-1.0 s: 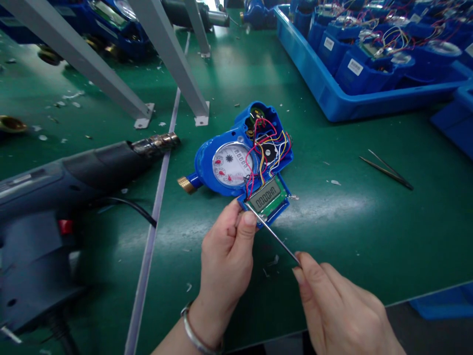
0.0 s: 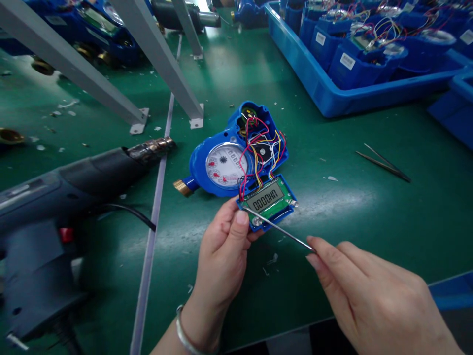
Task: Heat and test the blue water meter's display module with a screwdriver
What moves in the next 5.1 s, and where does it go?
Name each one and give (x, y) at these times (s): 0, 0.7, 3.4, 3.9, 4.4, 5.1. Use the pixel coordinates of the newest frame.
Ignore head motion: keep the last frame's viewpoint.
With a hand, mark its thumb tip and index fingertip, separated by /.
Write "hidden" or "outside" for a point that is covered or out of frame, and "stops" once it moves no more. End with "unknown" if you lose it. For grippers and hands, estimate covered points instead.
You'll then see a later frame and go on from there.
blue water meter with display module: (241, 164) (236, 170) (151, 231) stops
screwdriver with orange and black handle: (307, 246) (316, 171) hidden hidden hidden hidden
gray and black heat gun: (53, 201) (53, 201) outside outside (398, 238) (382, 213)
right hand: (320, 267)/(309, 247) (317, 179)/(316, 162) unknown

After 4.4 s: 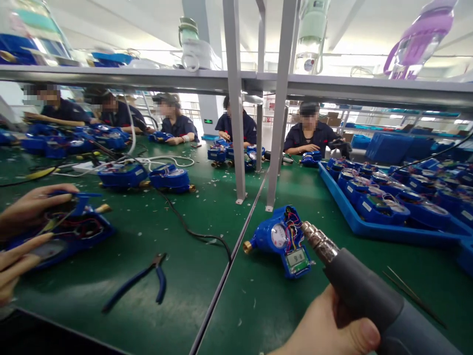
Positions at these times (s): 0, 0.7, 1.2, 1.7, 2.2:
gray and black heat gun: (414, 333) (414, 321) (426, 333) (427, 335) (417, 325)
left hand: (378, 344)/(375, 290) (231, 265)/(234, 262) (226, 265)/(232, 271) (218, 283)/(223, 293) (219, 289)/(225, 295)
right hand: (312, 230)/(302, 224) (319, 231)/(312, 226) (328, 233)/(314, 228) stops

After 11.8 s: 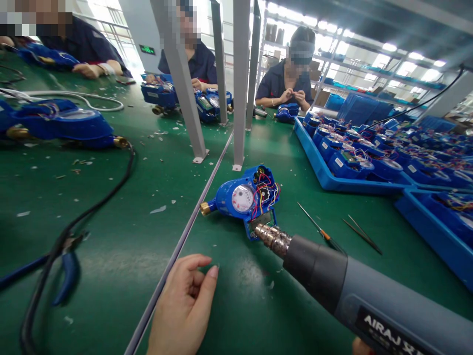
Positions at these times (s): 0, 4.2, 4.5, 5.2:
gray and black heat gun: (388, 311) hidden hidden (366, 305)
left hand: (217, 270)/(208, 264) (180, 305)/(181, 303) (183, 291)/(176, 288) (187, 284)/(178, 281)

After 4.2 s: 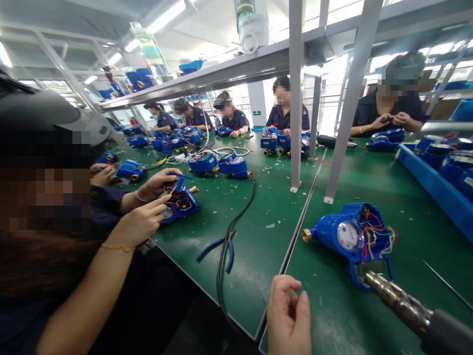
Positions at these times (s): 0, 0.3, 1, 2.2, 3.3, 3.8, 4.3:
gray and black heat gun: hidden hidden outside outside outside (254, 204) (259, 205)
left hand: (299, 293)/(298, 292) (302, 283)/(297, 278) (305, 279)/(298, 273) (304, 278)/(297, 271) (289, 291)/(284, 283) unknown

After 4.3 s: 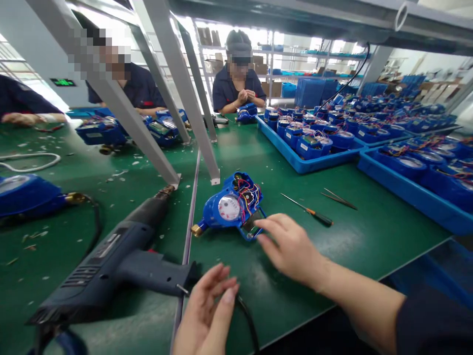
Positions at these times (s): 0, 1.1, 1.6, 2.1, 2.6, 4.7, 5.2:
screwdriver with orange and black handle: (306, 209) (287, 245) (286, 248) (284, 259) (281, 260) hidden hidden
left hand: (235, 275)/(224, 258) (256, 235)/(248, 226) (254, 237)/(246, 226) (255, 240)/(247, 228) (255, 244)/(248, 232) (252, 241)/(247, 226) (251, 245)/(243, 232)
right hand: (259, 237)/(255, 224) (308, 261)/(293, 249) (304, 263)/(289, 251) (299, 279)/(284, 261) (297, 284)/(282, 259) unknown

